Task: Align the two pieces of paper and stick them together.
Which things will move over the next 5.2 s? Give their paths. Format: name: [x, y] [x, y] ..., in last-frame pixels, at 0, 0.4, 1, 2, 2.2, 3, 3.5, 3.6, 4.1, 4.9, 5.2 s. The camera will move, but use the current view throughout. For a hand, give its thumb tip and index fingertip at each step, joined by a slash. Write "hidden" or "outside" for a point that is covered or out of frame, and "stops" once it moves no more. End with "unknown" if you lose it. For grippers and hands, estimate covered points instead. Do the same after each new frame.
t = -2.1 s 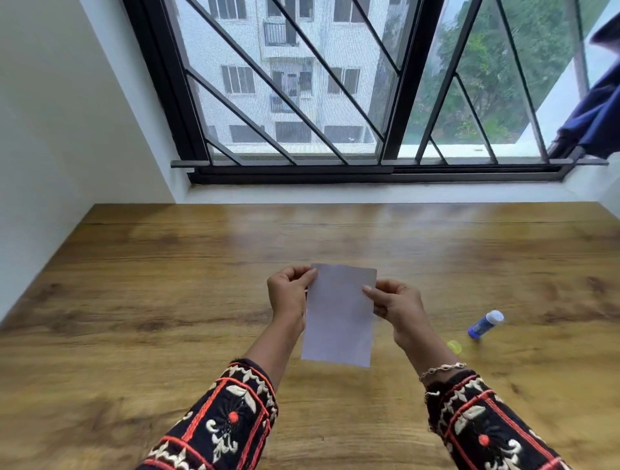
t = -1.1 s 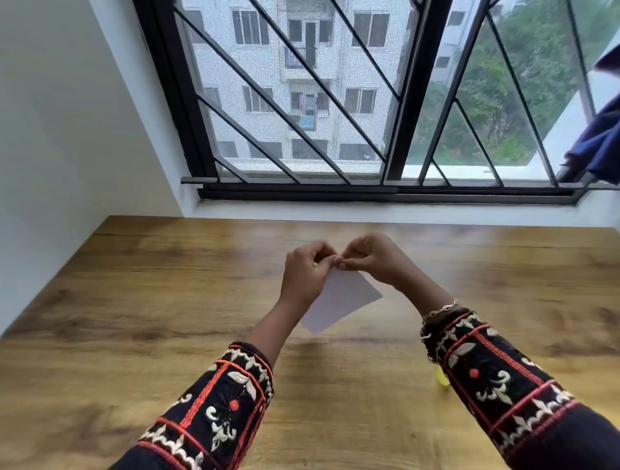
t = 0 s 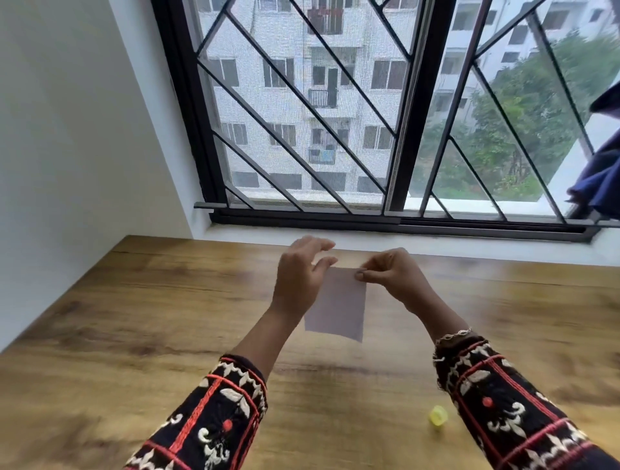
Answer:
left hand: [330, 258]/[329, 245] [342, 259]/[344, 261] [338, 263]/[342, 266] [287, 268]/[288, 270] [311, 263]/[305, 252] [343, 262]/[345, 264] [326, 253]/[329, 257] [320, 252]/[322, 257] [345, 271]/[345, 261] [329, 260]/[330, 265] [304, 258]/[307, 262]
right hand: [355, 278]/[358, 278] [345, 271]/[351, 271] [346, 276]/[349, 273] [373, 279]/[377, 279] [371, 276]/[372, 277] [349, 270]/[350, 271] [368, 291]/[368, 290] [370, 289]/[371, 287] [354, 282]/[356, 282] [351, 292]/[366, 299] [359, 307]/[362, 309]

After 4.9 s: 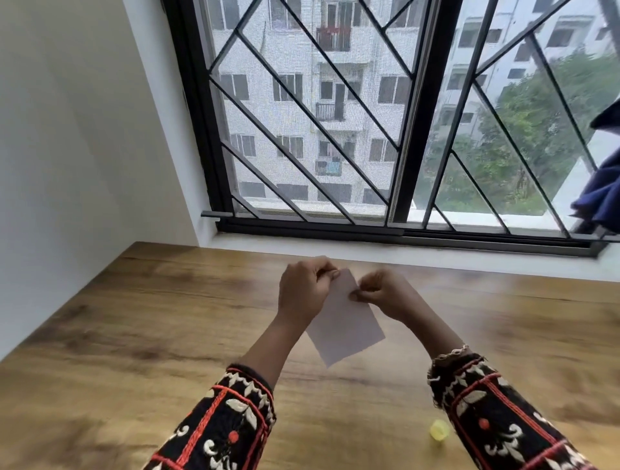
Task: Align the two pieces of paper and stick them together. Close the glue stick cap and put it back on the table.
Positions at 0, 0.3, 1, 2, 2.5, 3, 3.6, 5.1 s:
white stuck-together paper sheets: [341, 320] [334, 313] [337, 333] [330, 381] [326, 382] [323, 382] [314, 373] [308, 372]
blue glue stick: hidden hidden [478, 405] [478, 405] [478, 405] [478, 405] [478, 405] [414, 380]
left hand: [331, 269]/[331, 274] [307, 266]/[309, 270] [287, 303]/[279, 302] [286, 358]/[290, 343] [271, 382]/[290, 370] [275, 377]/[293, 361] [349, 381]/[342, 358] [415, 394]/[403, 370]
right hand: [352, 301]/[367, 309] [360, 316]/[363, 318] [358, 319]/[356, 307] [349, 368]/[351, 357] [350, 391]/[348, 373] [332, 374]/[347, 370] [382, 398]/[380, 381] [403, 395]/[407, 381]

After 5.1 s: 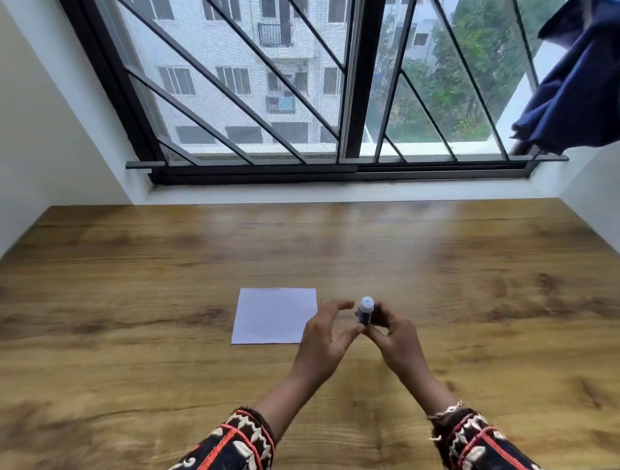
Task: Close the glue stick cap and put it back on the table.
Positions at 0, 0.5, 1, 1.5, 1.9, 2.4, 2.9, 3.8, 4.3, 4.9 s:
blue glue stick: [365, 311] [327, 308] [311, 303] [299, 300] [299, 299] [300, 299] [294, 297] [290, 305] [295, 310] [300, 310]
left hand: [366, 324]/[355, 304] [332, 311]/[336, 301] [317, 308]/[318, 302] [304, 304]/[308, 296] [302, 302]/[304, 297] [304, 303]/[302, 297] [300, 300]/[298, 293] [296, 310]/[293, 303] [299, 312]/[296, 308] [307, 314]/[300, 309]
right hand: [356, 325]/[359, 313] [323, 329]/[319, 311] [305, 325]/[303, 316] [299, 322]/[293, 311] [286, 320]/[295, 302] [286, 319]/[299, 310] [292, 316]/[288, 293] [281, 325]/[297, 314] [287, 319]/[291, 315] [298, 325]/[295, 314]

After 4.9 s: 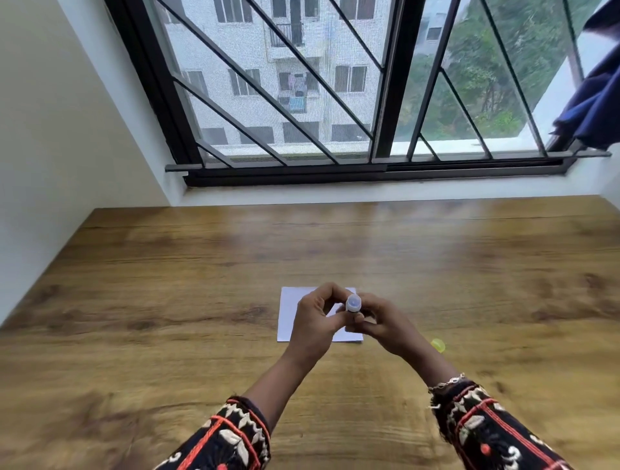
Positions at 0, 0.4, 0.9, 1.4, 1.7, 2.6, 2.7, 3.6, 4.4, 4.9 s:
blue glue stick: [353, 309] [360, 312] [367, 315] [370, 316] [372, 315] [375, 309] [376, 310] [375, 316] [378, 321] [367, 305]
yellow glue stick cap: [438, 345] [438, 345] [438, 345] [438, 345] [438, 341] [399, 300] [396, 300] [394, 308] [395, 314] [379, 298]
left hand: [362, 313]/[353, 308] [373, 318]/[364, 311] [379, 323]/[366, 316] [379, 322]/[369, 317] [380, 321]/[372, 316] [385, 313]/[379, 311] [386, 314]/[381, 311] [393, 321]/[383, 312] [395, 321]/[388, 322] [385, 305]/[373, 306]
right hand: [347, 324]/[343, 313] [352, 331]/[358, 318] [396, 345]/[391, 315] [425, 360]/[415, 330] [431, 352]/[423, 339] [395, 309]/[389, 296] [395, 309]/[389, 298] [394, 315]/[382, 303] [383, 301]/[415, 321] [383, 290]/[388, 304]

